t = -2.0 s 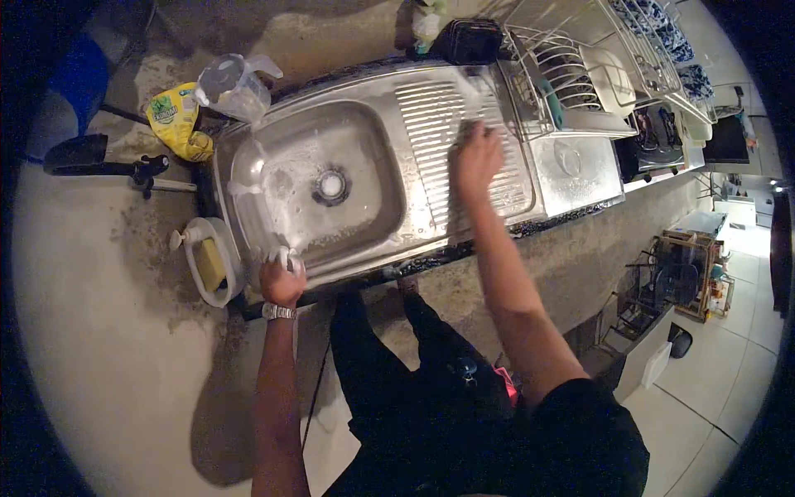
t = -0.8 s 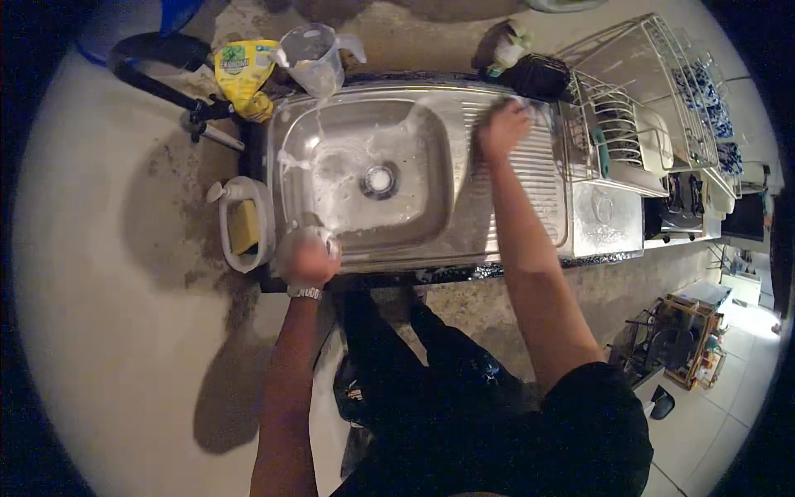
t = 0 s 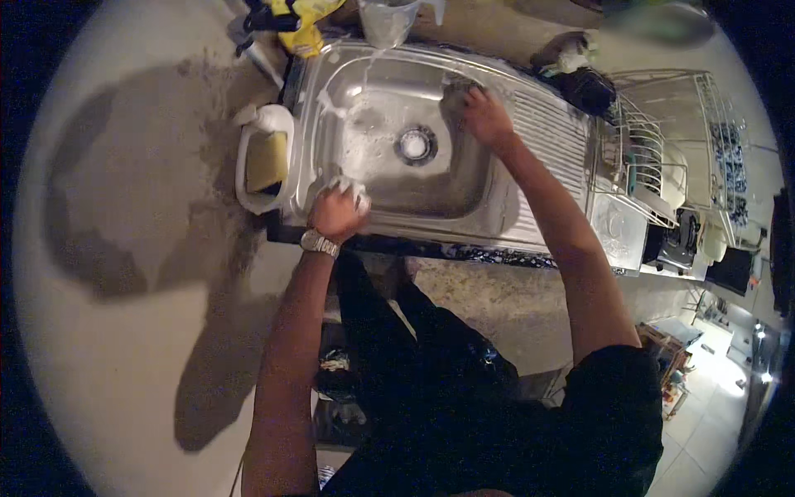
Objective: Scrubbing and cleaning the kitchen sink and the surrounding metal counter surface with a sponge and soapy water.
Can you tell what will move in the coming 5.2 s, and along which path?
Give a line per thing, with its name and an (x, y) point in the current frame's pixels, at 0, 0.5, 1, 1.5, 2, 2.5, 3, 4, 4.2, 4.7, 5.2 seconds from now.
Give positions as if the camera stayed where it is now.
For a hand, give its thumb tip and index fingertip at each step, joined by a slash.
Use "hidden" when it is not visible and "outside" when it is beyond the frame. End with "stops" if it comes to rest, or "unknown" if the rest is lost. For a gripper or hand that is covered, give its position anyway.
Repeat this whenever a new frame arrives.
steel wool scourer: (463, 96) (466, 155) (383, 212) (340, 205) (293, 199) (306, 175) (299, 161) (338, 166) (385, 193) (353, 126) (354, 111)
white soap dish with yellow-green sponge: (265, 159) (265, 159) (265, 159) (265, 159) (260, 149) (253, 140) (248, 196) (260, 155) stops
left hand: (366, 201)/(355, 192) (357, 202)/(345, 193) (358, 195)/(349, 188) (346, 195)/(343, 188) (247, 200)/(259, 199) (252, 194)/(262, 197) (270, 258)/(260, 242) (320, 200)/(314, 184) (327, 196)/(319, 184) (350, 191)/(340, 167) (338, 198)/(329, 185)
right hand: (468, 125)/(465, 118) (447, 191)/(444, 180) (397, 229)/(390, 216) (378, 230)/(369, 213) (296, 231)/(285, 216) (291, 220)/(289, 197) (287, 188)/(288, 158) (332, 178)/(329, 167) (382, 206)/(372, 195) (372, 120)/(378, 110) (344, 118)/(347, 109)

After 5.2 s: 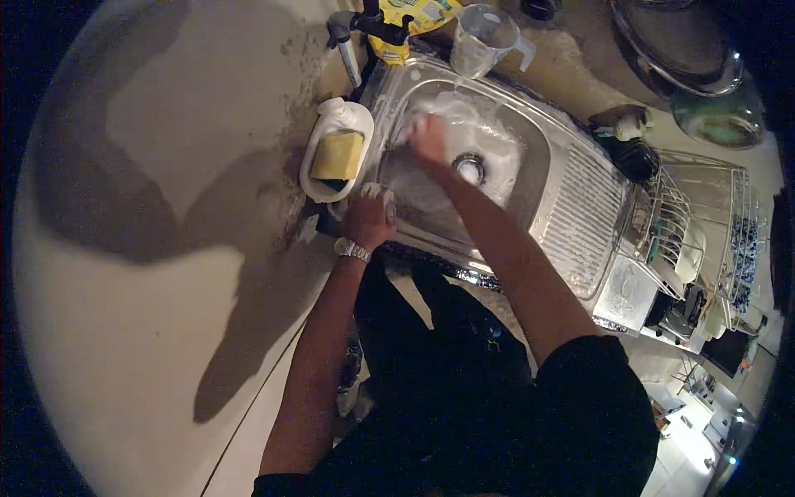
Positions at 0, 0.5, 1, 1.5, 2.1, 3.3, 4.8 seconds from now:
steel wool scourer: (416, 127) (416, 83) (538, 119) (417, 100) (484, 188) (460, 208) (451, 108)
right hand: (405, 131)/(409, 122) (403, 98)/(401, 79) (520, 132)/(524, 110) (409, 108)/(425, 96) (483, 209)/(476, 193) (450, 214)/(442, 202) (429, 131)/(429, 116)

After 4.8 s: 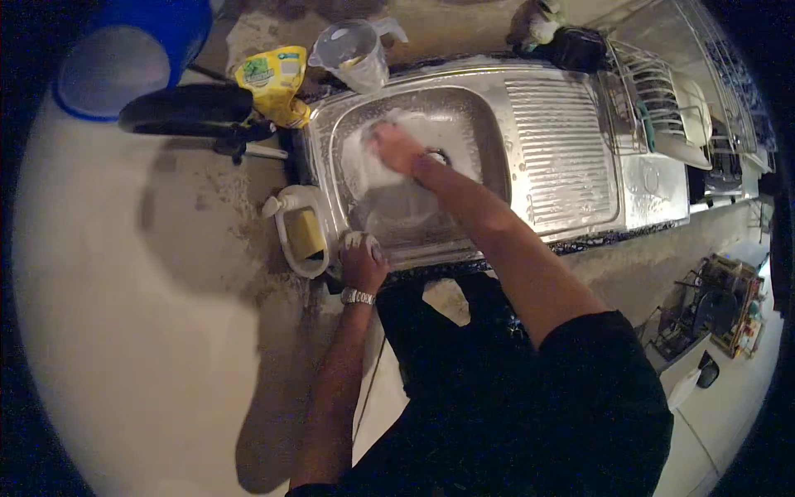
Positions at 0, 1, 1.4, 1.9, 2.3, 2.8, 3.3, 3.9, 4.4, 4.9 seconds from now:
steel wool scourer: (374, 134) (423, 111) (439, 136) (399, 190) (409, 218) (349, 178) (386, 260) stops
left hand: (374, 247)/(366, 237) (375, 246)/(368, 239) (371, 250)/(362, 242) (375, 245)/(368, 236) (371, 249)/(364, 241) (372, 248)/(366, 240) (372, 253)/(362, 241) (375, 214)/(370, 216) (369, 130)/(372, 124) (341, 145)/(347, 138)
right hand: (376, 158)/(369, 145) (431, 135)/(424, 121) (432, 153)/(434, 134) (403, 204)/(393, 194) (421, 230)/(408, 222) (355, 182)/(350, 168) (345, 178)/(347, 171) (325, 163)/(332, 161) (313, 174)/(318, 162) (336, 144)/(343, 134)

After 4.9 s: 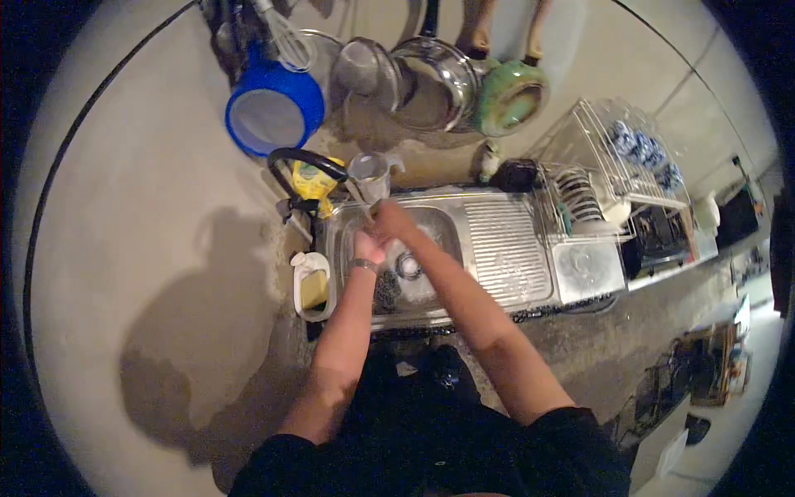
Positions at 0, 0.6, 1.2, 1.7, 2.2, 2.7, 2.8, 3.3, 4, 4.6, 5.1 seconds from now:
steel wool scourer: (386, 292) (359, 291) (346, 253) (366, 246) (385, 239) (358, 245) (361, 241) (365, 244) (366, 231) (355, 233) (332, 265)
clear plastic measuring jug: (370, 178) (353, 190) (381, 249) (379, 251) (427, 252) (401, 264) (410, 264) (442, 261) (444, 272) (418, 289) (389, 289)
yellow sponge: hidden (353, 191) hidden hidden hidden hidden hidden (432, 252) (431, 268) (415, 277) (403, 282)
left hand: (340, 225)/(345, 221) (384, 294)/(369, 278) (365, 262)/(352, 254) (356, 213)/(350, 214) (375, 221)/(376, 226) (350, 225)/(357, 230) (350, 223)/(356, 226) (347, 232)/(354, 227) (353, 219)/(359, 227) (380, 225)/(380, 232) (349, 263)/(331, 256)
right hand: (341, 219)/(345, 215) (369, 191)/(375, 195) (393, 247)/(404, 254) (388, 244)/(392, 252) (422, 241)/(430, 251) (417, 249)/(422, 257) (423, 250)/(426, 260) (448, 257)/(445, 266) (444, 274)/(442, 286) (440, 287)/(436, 293) (407, 273)/(407, 277)

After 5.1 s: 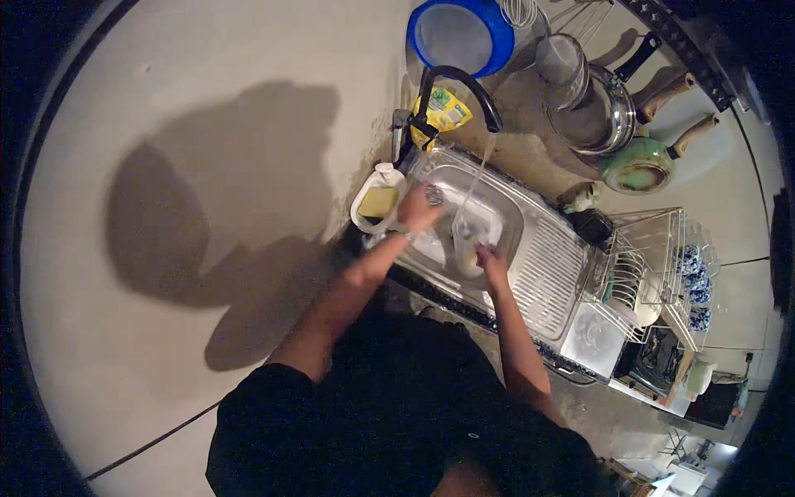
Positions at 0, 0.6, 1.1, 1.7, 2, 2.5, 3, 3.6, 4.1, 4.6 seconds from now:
steel wool scourer: (432, 195) (371, 196) (380, 191) stops
clear plastic measuring jug: (470, 245) (464, 200) (459, 212) (513, 233) (519, 242) (514, 239) (506, 242) (505, 255) (503, 251) (501, 248)
yellow sponge: (472, 250) (469, 199) (461, 195) (454, 192) (456, 196) (459, 203) (472, 174) (487, 185) (470, 196) hidden
left hand: (444, 204)/(432, 189) (380, 212)/(375, 189) (450, 220)/(449, 218) (447, 175)/(446, 178) (480, 188)/(475, 192) (468, 188)/(470, 191) (471, 161)/(478, 158) (475, 172)/(479, 174) (469, 186)/(470, 189) (445, 164)/(450, 168)
right hand: (479, 246)/(476, 249) (479, 213)/(475, 219) (473, 222)/(469, 229) (517, 231)/(507, 246) (531, 251)/(520, 264) (525, 250)/(514, 260) (516, 248)/(506, 257) (509, 255)/(501, 264) stops

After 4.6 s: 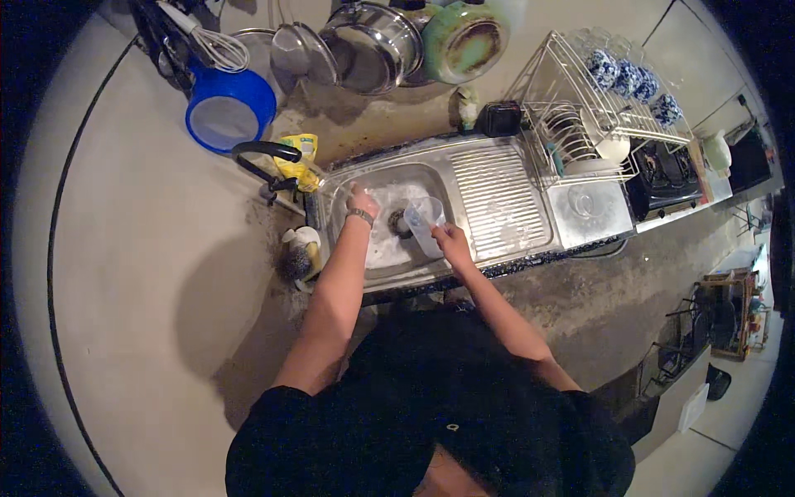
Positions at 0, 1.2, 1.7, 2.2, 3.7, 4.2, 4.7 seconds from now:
clear plastic measuring jug: (425, 225) (411, 226) (386, 228) (339, 197) (391, 209) (574, 228) (565, 219)
yellow sponge: hidden (367, 195) hidden hidden (357, 248) (375, 261) (368, 261)
left hand: (350, 187)/(355, 187) (359, 187)/(362, 197) (372, 172)/(364, 176) (349, 232)/(344, 227) (354, 256)/(348, 248) (369, 266)/(365, 257) (364, 267)/(361, 258)
right hand: (432, 227)/(434, 238) (412, 240)/(422, 240) (393, 239)/(404, 237) (344, 201)/(357, 197) (396, 211)/(418, 203) (573, 235)/(582, 229) (537, 232)/(541, 222)

